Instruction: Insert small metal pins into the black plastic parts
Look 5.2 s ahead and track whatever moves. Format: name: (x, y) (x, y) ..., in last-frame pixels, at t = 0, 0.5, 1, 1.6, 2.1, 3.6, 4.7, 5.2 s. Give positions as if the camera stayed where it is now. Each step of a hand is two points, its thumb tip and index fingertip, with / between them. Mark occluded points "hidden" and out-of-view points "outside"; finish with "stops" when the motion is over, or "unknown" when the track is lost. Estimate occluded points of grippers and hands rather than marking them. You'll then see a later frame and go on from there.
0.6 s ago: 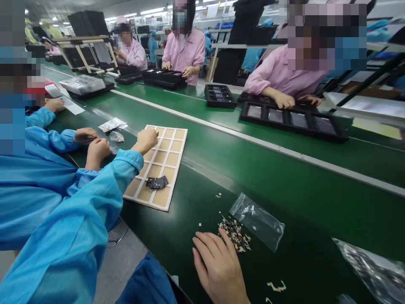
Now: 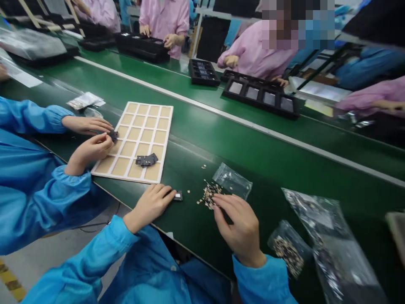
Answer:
black plastic part with white label: (151, 160) (151, 160) (151, 160) (151, 160) (150, 160) (154, 153) (155, 148) (157, 151)
plain black plastic part: (141, 160) (141, 160) (141, 160) (141, 160) (141, 161) (143, 148) (145, 146) (147, 148)
small metal pin: hidden hidden hidden (217, 186) (232, 185) (227, 190) (205, 206) (204, 206)
left hand: (171, 199)/(175, 194) (173, 198)/(175, 190) (173, 198)/(175, 188) (172, 199)/(172, 186) (143, 164)/(146, 153) (156, 152)/(150, 142) (149, 152)/(152, 146) (154, 159)/(153, 153)
right hand: (218, 205)/(212, 201) (249, 210)/(246, 206) (205, 201)/(204, 205) (220, 187)/(218, 189) (231, 184)/(230, 186) (228, 188)/(226, 189) (207, 204)/(204, 209) (206, 204)/(203, 209)

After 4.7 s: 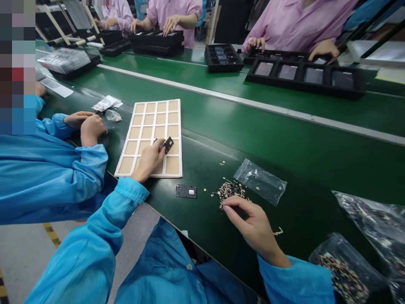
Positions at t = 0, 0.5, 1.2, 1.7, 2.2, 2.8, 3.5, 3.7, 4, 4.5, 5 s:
small metal pin: (221, 206) (220, 206) (221, 205) (224, 208) (224, 206) (219, 214) (219, 215) (219, 209) (219, 209) (219, 217) (226, 228)
left hand: (162, 148)/(165, 142) (167, 155)/(166, 149) (159, 154)/(158, 146) (223, 217)/(218, 210) (220, 207)/(221, 210) (217, 210)/(217, 211) (218, 216)/(218, 220) (217, 211)/(219, 215) (218, 213)/(221, 214) (218, 219)/(220, 222) (223, 230)/(226, 230)
right hand: (223, 204)/(221, 209) (223, 204)/(219, 209) (223, 204)/(220, 209) (227, 206)/(224, 208) (230, 209)/(225, 206) (222, 214)/(219, 219) (222, 213)/(220, 218) (224, 210)/(220, 212) (224, 212)/(216, 213) (268, 223)/(264, 232) (226, 226)/(220, 225)

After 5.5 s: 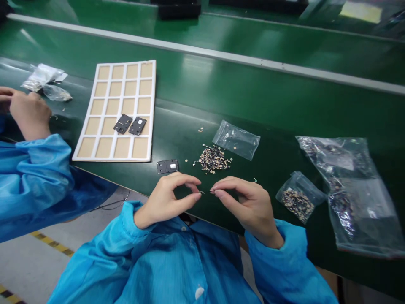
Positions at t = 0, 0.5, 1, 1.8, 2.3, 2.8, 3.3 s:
small metal pin: (202, 192) (201, 192) (206, 190) (205, 185) (211, 188) (224, 193) (238, 196)
left hand: (200, 193)/(201, 188) (199, 191)/(200, 194) (205, 193)/(202, 193) (202, 190)/(205, 187) (208, 194)/(213, 192) (219, 197)/(226, 197) (231, 197)/(238, 199)
right hand: (215, 188)/(212, 195) (217, 197)/(209, 183) (210, 189)/(206, 194) (210, 188)/(199, 190) (217, 191)/(207, 194) (229, 195)/(220, 200) (249, 200)/(237, 203)

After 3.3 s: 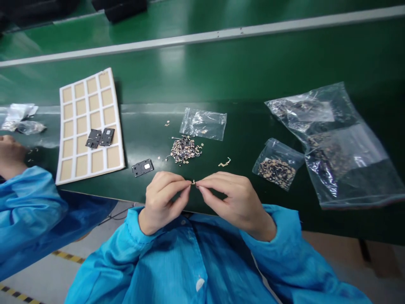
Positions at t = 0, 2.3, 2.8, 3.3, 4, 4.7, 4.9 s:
black plastic part with white label: (143, 168) hidden (172, 186) (169, 188) (164, 181) (170, 172) (175, 176)
small metal pin: (194, 182) (201, 188) hidden hidden (170, 181) stops
right hand: (203, 183)/(195, 190) (200, 192)/(200, 191) (175, 180)/(166, 182) unknown

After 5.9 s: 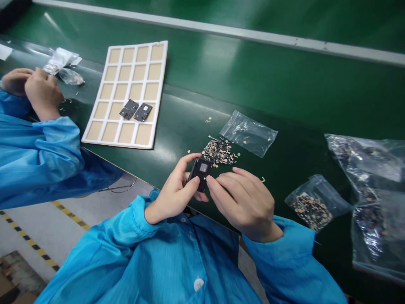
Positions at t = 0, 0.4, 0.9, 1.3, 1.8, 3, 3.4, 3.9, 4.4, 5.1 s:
black plastic part with white label: (200, 172) (198, 175) (197, 176) (196, 176) (195, 195) (201, 190) (205, 192) (210, 194) (215, 201) (215, 201)
small metal pin: (205, 178) (204, 180) (204, 181) (203, 184) hidden (203, 177) (201, 186) hidden hidden hidden
left hand: (207, 176)/(201, 156) (210, 180)/(200, 161) (209, 181)/(198, 162) (208, 181)/(197, 162) (201, 184)/(208, 164) (200, 189)/(204, 180) (201, 192)/(206, 185) (198, 195)/(204, 192) (201, 203)/(207, 199) (203, 208)/(206, 204)
right hand: (211, 183)/(207, 180) (211, 185)/(205, 184) (212, 186)/(206, 185) (209, 188)/(204, 186) (211, 194)/(203, 188) (207, 188)/(202, 190) (209, 185)/(208, 179) (210, 185)/(210, 185) (211, 190)/(208, 188) (211, 189)/(205, 189)

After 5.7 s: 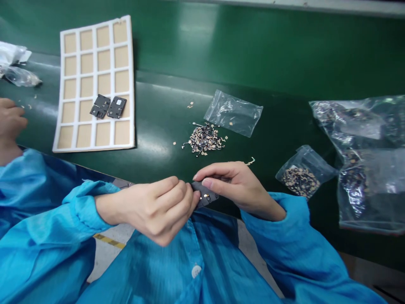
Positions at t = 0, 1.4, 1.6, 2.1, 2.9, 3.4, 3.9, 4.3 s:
black plastic part with white label: (203, 194) (198, 184) (197, 188) (191, 183) (103, 135) (96, 136) stops
left hand: (191, 207)/(195, 200) (199, 193)/(195, 184) (202, 189)/(194, 189) (189, 187)/(190, 187) (100, 139)/(96, 138) (103, 150)/(100, 147) (160, 168)/(158, 173) (157, 168)/(156, 176)
right hand: (198, 182)/(192, 182) (198, 187)/(210, 199) (196, 188)/(209, 202) (191, 184)/(200, 197) (188, 177)/(183, 179) (189, 175)/(185, 178) (205, 162)/(202, 144) (197, 123)/(199, 125)

